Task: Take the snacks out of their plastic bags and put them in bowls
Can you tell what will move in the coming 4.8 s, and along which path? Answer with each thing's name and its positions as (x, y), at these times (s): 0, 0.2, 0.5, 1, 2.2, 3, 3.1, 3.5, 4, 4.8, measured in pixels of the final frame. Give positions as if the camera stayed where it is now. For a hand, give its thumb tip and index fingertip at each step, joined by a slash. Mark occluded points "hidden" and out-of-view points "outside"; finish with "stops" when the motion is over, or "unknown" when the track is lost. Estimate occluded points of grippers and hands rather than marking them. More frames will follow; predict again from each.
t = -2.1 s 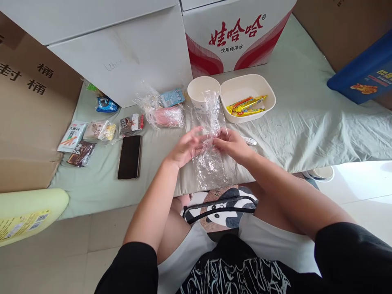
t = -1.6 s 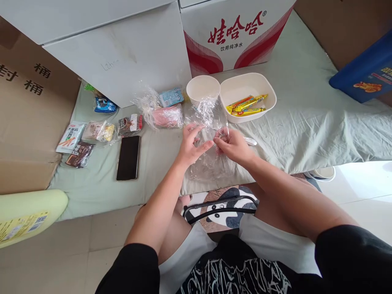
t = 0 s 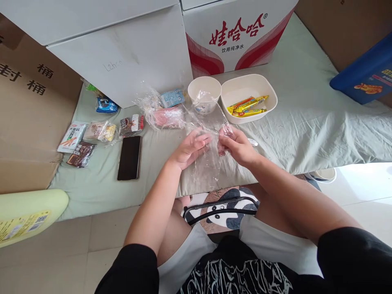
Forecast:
clear plastic bag: (206, 145) (206, 141) (209, 148) (213, 156) (209, 143) (212, 148) (218, 143) (227, 95) (204, 89) hidden
clear plastic bag: (161, 114) (161, 114) (161, 114) (161, 114) (161, 114) (161, 114) (161, 114) (161, 114) (161, 114) (180, 130)
pink snack packet: (168, 118) (168, 118) (168, 118) (168, 118) (168, 118) (168, 118) (168, 118) (168, 118) (168, 118) (193, 132)
right hand: (215, 137)/(221, 140) (218, 147)/(221, 147) (216, 138)/(221, 134) (229, 125)/(230, 133) (221, 136)/(225, 137) (214, 149)/(221, 144) (219, 144)/(227, 143) (226, 104)/(232, 97) (191, 84)/(196, 87) (203, 143)/(206, 135)

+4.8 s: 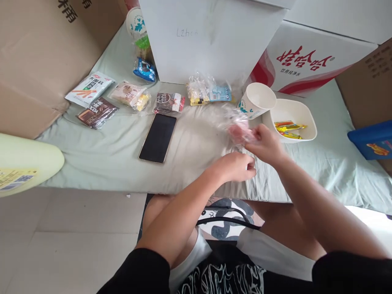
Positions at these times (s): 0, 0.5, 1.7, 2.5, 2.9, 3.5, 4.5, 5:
clear plastic bag: (235, 127) (272, 135) (240, 126) (232, 118) (253, 143) (255, 150) (261, 142) (207, 144)
pink snack packet: (241, 133) (262, 142) (235, 126) (227, 117) (246, 143) (248, 149) (263, 147) (252, 146)
left hand: (252, 171)/(246, 174) (275, 151)/(263, 142) (237, 133)/(231, 130) (238, 122)/(225, 111) unknown
right hand: (243, 146)/(252, 140) (279, 152)/(272, 156) (270, 152)/(268, 146) (262, 154)/(259, 157) (267, 155)/(264, 138) (288, 149)/(281, 144) (272, 148)/(262, 142) (261, 146)/(256, 141)

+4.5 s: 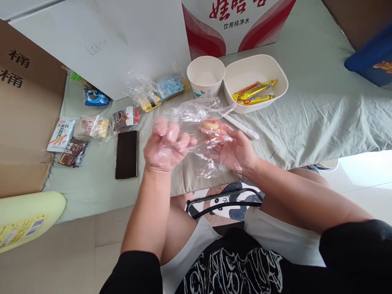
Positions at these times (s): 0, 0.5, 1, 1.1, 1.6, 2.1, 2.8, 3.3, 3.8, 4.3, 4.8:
clear plastic bag: (193, 135) (151, 153) (180, 117) (184, 110) (214, 117) (199, 165) (204, 159) (210, 163) (211, 166) (198, 139) (201, 134)
pink snack packet: (213, 133) (208, 134) (276, 66) (272, 71) (257, 95) (264, 95) stops
left hand: (157, 118)/(168, 137) (71, 136)/(120, 139) (137, 118)/(138, 123) (140, 116)/(142, 122) (149, 114)/(149, 119) (158, 113)/(160, 126) (187, 148)/(187, 131) (200, 151)/(196, 143) (204, 145)/(204, 148) (165, 115)/(173, 123) (159, 118)/(174, 123)
right hand: (222, 130)/(217, 125) (215, 132)/(216, 125) (262, 91)/(274, 68) (280, 85)/(280, 68) (264, 100)/(258, 87) (220, 154)/(215, 130) (222, 136)/(229, 138) (226, 134)/(229, 131) (229, 134)/(229, 139) (231, 125)/(229, 123) (229, 122)/(232, 123)

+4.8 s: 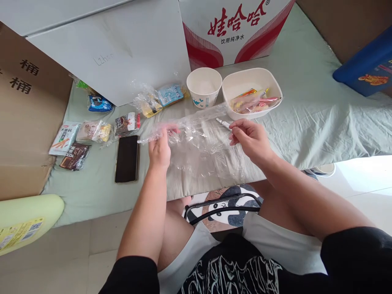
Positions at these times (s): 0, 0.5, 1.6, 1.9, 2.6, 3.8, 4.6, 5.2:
clear plastic bag: (199, 139) (200, 141) (201, 147) (210, 156) (210, 152) (207, 156) (205, 146) (206, 140)
left hand: (160, 124)/(174, 129) (175, 138)/(170, 132) (169, 141)/(156, 133) (174, 145)/(168, 129) (170, 124)/(192, 130) (188, 139)/(193, 147) (198, 145)/(195, 139) (191, 143)/(186, 133)
right hand: (226, 128)/(229, 130) (239, 116)/(242, 116) (234, 133)/(241, 117) (253, 112)/(232, 124) (214, 144)/(215, 144) (221, 133)/(224, 130) (211, 145)/(219, 142) (215, 142)/(223, 128)

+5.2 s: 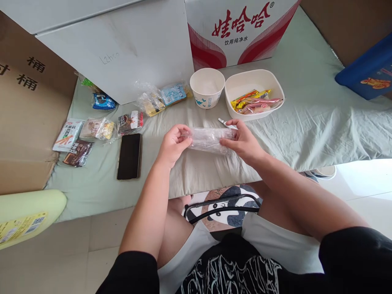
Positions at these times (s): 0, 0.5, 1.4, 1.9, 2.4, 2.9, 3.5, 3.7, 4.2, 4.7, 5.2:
clear plastic bag: (208, 140) (215, 136) (202, 68) hidden hidden hidden hidden hidden hidden hidden hidden
blue snack packet in clear plastic: (173, 94) (173, 94) (173, 94) (173, 94) (171, 99) (194, 124) (191, 139) (198, 137) (207, 144) (202, 147) (210, 149)
left hand: (193, 142)/(188, 132) (221, 147)/(215, 132) (191, 132)/(192, 133) (182, 134)/(183, 137) (182, 136)/(184, 138) (191, 136)/(182, 150) (192, 127)/(188, 127) (202, 128)/(195, 126) (201, 129)/(205, 131) (202, 135)/(204, 132) (212, 141)/(206, 131)
right hand: (217, 141)/(225, 128) (213, 146)/(218, 145) (209, 82)/(209, 78) (191, 75)/(190, 75) (178, 111)/(173, 94) (191, 135)/(199, 120) (230, 127)/(218, 127) (219, 132)/(214, 132) (205, 149)/(201, 140) (215, 142)/(211, 126) (217, 150)/(204, 143)

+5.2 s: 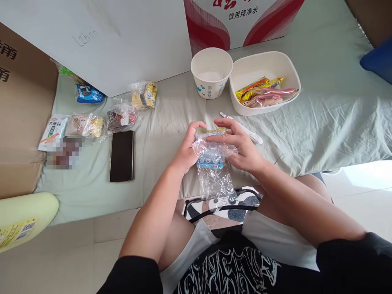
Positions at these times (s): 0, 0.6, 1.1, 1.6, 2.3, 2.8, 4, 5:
blue snack packet in clear plastic: (211, 149) (202, 145) (208, 150) (210, 151) (213, 151) (216, 148) (192, 126) (205, 147)
left hand: (214, 140)/(207, 128) (195, 130)/(191, 137) (208, 144)/(203, 139) (204, 148)/(207, 141) (213, 153)/(214, 136) (221, 147)/(213, 133) (182, 120)/(176, 119) (193, 137)/(187, 126)
right hand: (219, 150)/(204, 142) (220, 141)/(206, 132) (208, 173)/(197, 144) (205, 176)/(198, 162) (210, 145)/(211, 134) (217, 131)/(220, 133) (219, 142)/(217, 141) (246, 128)/(239, 128)

